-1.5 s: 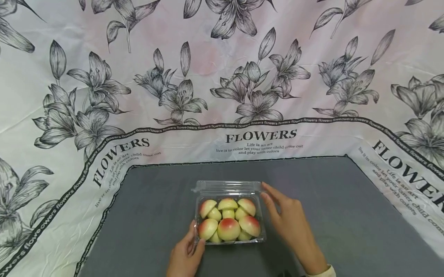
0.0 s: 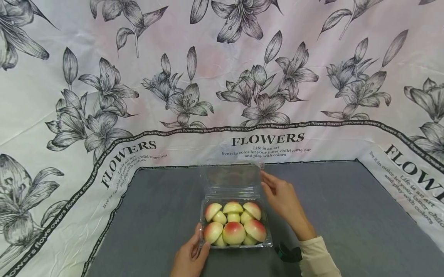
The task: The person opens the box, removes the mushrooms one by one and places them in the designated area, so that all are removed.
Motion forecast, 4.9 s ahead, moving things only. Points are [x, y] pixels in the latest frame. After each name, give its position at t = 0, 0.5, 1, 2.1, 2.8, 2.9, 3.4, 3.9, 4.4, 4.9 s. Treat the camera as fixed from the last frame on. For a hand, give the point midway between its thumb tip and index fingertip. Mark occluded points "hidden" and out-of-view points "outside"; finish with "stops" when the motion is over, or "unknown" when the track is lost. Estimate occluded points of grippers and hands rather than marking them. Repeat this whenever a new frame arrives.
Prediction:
clear plastic box lid: [230, 168] [231, 169] [231, 170] [231, 175] [230, 178] [230, 179] [231, 182] stops
right hand: [264, 176] [263, 176] [263, 176] [260, 180] [260, 182] [260, 183] [261, 183] [256, 185] [251, 203] [252, 209]

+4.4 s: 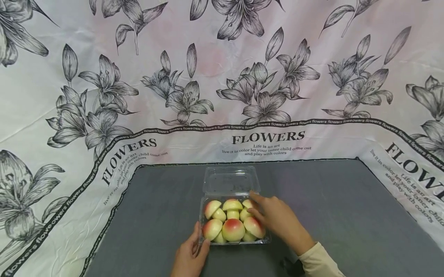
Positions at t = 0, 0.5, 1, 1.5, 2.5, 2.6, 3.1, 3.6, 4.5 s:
red-capped yellow mushroom: [247, 209] [247, 209] [247, 209] [246, 209] [248, 206] [248, 205] [251, 202] [260, 194] [272, 191]
right hand: [251, 201] [252, 207] [254, 210] [255, 209] [253, 197] [253, 197] [253, 192] [262, 184] [274, 182]

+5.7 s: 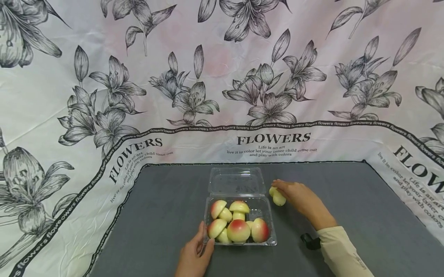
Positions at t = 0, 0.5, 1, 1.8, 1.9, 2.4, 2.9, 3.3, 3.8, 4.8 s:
red-capped yellow mushroom: [259, 230] [259, 230] [259, 230] [259, 230] [259, 230] [259, 230] [259, 230] [255, 228] [255, 225] [256, 220]
right hand: [278, 188] [278, 189] [281, 191] [283, 194] [283, 194] [281, 195] [262, 215] [261, 234] [258, 228] [263, 215]

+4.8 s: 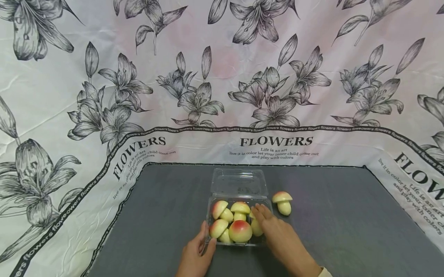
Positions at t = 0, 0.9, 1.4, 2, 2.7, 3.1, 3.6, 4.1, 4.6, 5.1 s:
red-capped yellow mushroom: [257, 222] [261, 214] [265, 209] [274, 204] [286, 201] [292, 200] [297, 200] [301, 200] [305, 201] [306, 201]
right hand: [266, 217] [271, 209] [275, 204] [284, 199] [297, 196] [302, 196] [307, 196] [311, 196] stops

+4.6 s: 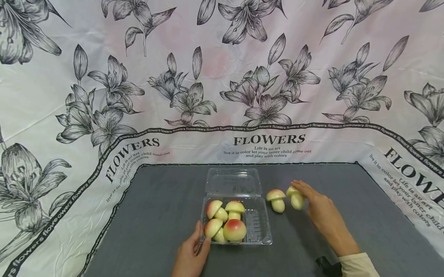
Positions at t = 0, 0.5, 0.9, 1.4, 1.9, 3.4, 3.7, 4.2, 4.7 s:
right hand: [306, 192] [306, 193] [303, 195] [301, 195] [301, 195] [286, 191] [280, 193] [254, 212] [245, 227]

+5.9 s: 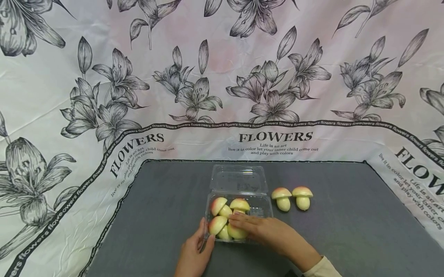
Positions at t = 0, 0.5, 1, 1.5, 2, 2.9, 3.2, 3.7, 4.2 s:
red-capped yellow mushroom: [238, 229] [238, 228] [243, 225] [246, 224] [249, 222] [254, 220] [256, 218] [259, 216] [263, 213]
right hand: [242, 229] [244, 226] [256, 220] [258, 218] [259, 217] [263, 213] [264, 211] [267, 207] [272, 205]

